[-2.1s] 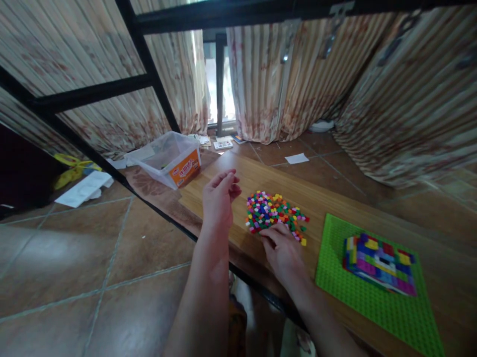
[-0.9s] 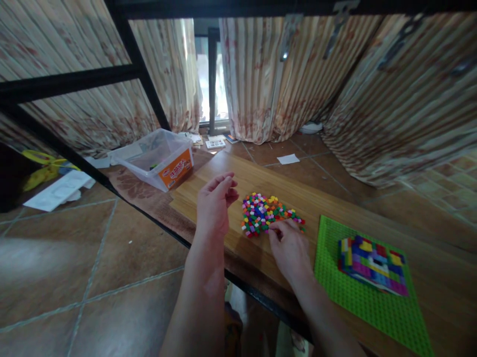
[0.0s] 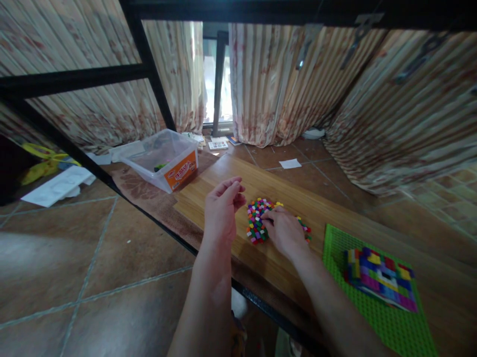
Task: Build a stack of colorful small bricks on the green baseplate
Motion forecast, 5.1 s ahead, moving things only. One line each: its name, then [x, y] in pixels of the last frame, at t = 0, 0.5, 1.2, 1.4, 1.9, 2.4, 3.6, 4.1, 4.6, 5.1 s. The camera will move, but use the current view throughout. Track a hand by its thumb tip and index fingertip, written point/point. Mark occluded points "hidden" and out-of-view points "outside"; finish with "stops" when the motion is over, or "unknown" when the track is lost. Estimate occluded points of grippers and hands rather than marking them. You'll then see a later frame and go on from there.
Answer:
small dark blue brick: hidden hidden hidden hidden hidden [301, 225] [433, 281] [417, 273] stops
left hand: [244, 182]/[242, 180] [245, 182]/[242, 180] [248, 182]/[245, 181] [252, 184]/[247, 183] [253, 186]/[249, 184] [311, 217]/[298, 233] [284, 223]/[281, 227] stops
right hand: [263, 220]/[260, 222] [260, 217]/[258, 222] [263, 218]/[261, 223] [263, 217]/[262, 223] [262, 216]/[261, 220] [305, 226]/[294, 226] [443, 284]/[426, 280] [419, 276]/[408, 272] [417, 275]/[410, 273] [421, 276]/[413, 271]

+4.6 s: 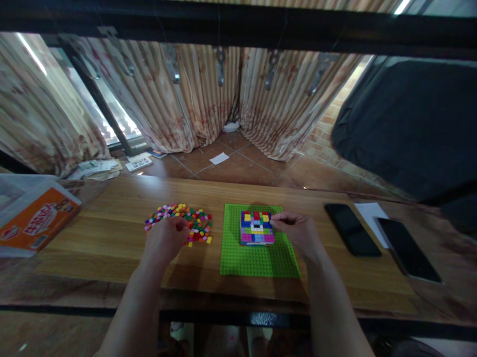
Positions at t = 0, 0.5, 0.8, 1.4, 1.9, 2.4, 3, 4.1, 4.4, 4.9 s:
left hand: [185, 229]/[187, 230] [185, 228]/[188, 231] [162, 222]/[166, 223] [144, 227]/[150, 221] [147, 227]/[150, 226] [228, 222]/[231, 222] [241, 220]/[244, 218] [239, 217]/[243, 219] stops
right hand: [269, 220]/[270, 220] [271, 220]/[272, 218] [285, 209]/[288, 209] [279, 214]/[282, 214] [277, 210]/[281, 209] [271, 210]/[269, 214] [268, 211]/[264, 216] stops

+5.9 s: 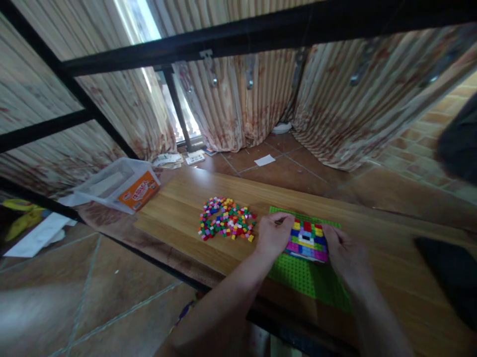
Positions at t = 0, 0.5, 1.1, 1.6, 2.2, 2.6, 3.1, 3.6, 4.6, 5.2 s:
small blue brick: hidden hidden hidden [260, 213] [300, 233] [337, 234] [322, 236] [322, 237] hidden hidden
left hand: [292, 218]/[298, 219] [249, 205]/[256, 205] [213, 214]/[215, 212] [259, 215]/[261, 218] [304, 227]/[298, 240] [288, 220]/[287, 224] [289, 230]/[291, 229] [288, 233]/[289, 228] [275, 227]/[284, 227] [214, 224]/[220, 221]
right hand: [325, 227]/[315, 230] [327, 226]/[321, 235] [328, 222]/[319, 235] [348, 217]/[343, 216] [302, 237]/[296, 230] [343, 238]/[337, 235] [324, 237]/[322, 237] [322, 235]/[327, 236] [344, 231]/[349, 230] [333, 229]/[341, 228]

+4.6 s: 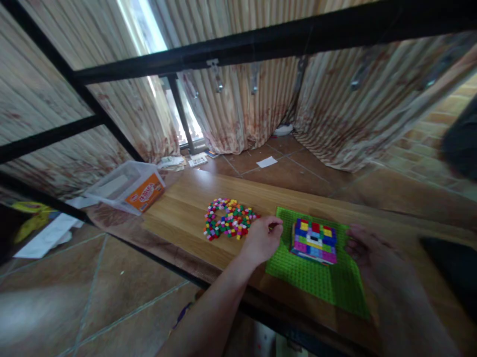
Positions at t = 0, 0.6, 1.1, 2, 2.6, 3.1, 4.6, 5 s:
left hand: [278, 227]/[287, 227] [218, 225]/[223, 221] [219, 223]/[223, 221] [287, 226]/[294, 225] [296, 227]/[305, 228] [299, 228]/[307, 230] [235, 217]/[240, 218] [205, 207]/[211, 205]
right hand: [347, 230]/[351, 229] [336, 229]/[344, 227] [335, 228]/[343, 228] [339, 231]/[347, 230] [339, 223]/[340, 225] [336, 224]/[337, 224] [335, 219]/[327, 225] [330, 224]/[324, 225]

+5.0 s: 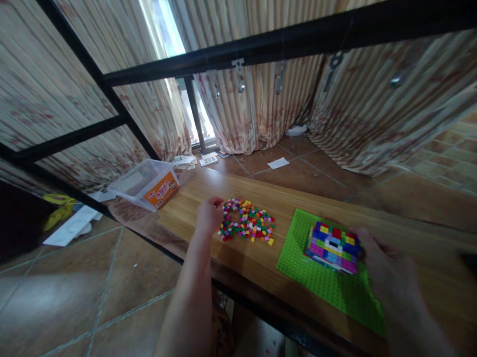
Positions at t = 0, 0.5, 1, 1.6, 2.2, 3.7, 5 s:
left hand: [220, 206]/[225, 204] [234, 203]/[238, 204] [234, 207]/[239, 206] [232, 206]/[236, 206] [256, 210]/[254, 205] [271, 224]/[269, 218] [311, 232]/[325, 215]
right hand: [355, 231]/[347, 232] [352, 231]/[341, 233] [350, 228]/[341, 231] [350, 227]/[338, 231] [372, 223]/[360, 226] [274, 227]/[271, 230] [376, 231]/[367, 229]

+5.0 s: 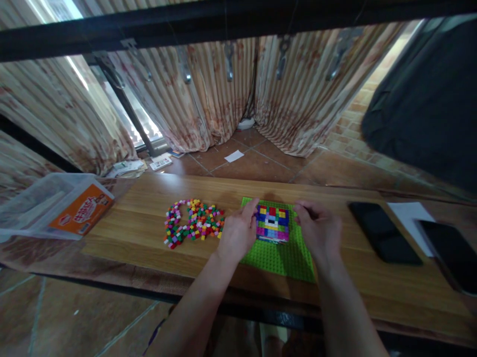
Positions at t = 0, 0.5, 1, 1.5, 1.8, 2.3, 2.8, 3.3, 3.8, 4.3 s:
small yellow brick: [220, 235] [220, 235] [220, 235] [220, 235] [220, 235] [220, 235] [220, 235] [222, 236] [214, 226] [278, 206]
left hand: [252, 219]/[261, 200] [252, 216]/[256, 198] [257, 210]/[257, 204] [260, 210]/[264, 204] [261, 210]/[264, 206] [236, 201]/[238, 203] [178, 193]/[184, 195] [148, 198]/[152, 198] [164, 202]/[166, 199] [223, 215]/[228, 212]
right hand: [296, 205]/[292, 204] [294, 206]/[289, 206] [292, 207]/[286, 206] [285, 207]/[277, 212] [287, 206]/[278, 211] [287, 205]/[280, 212] [287, 200]/[282, 202] [221, 239]/[220, 237] [217, 234]/[211, 234] [275, 209]/[275, 204]

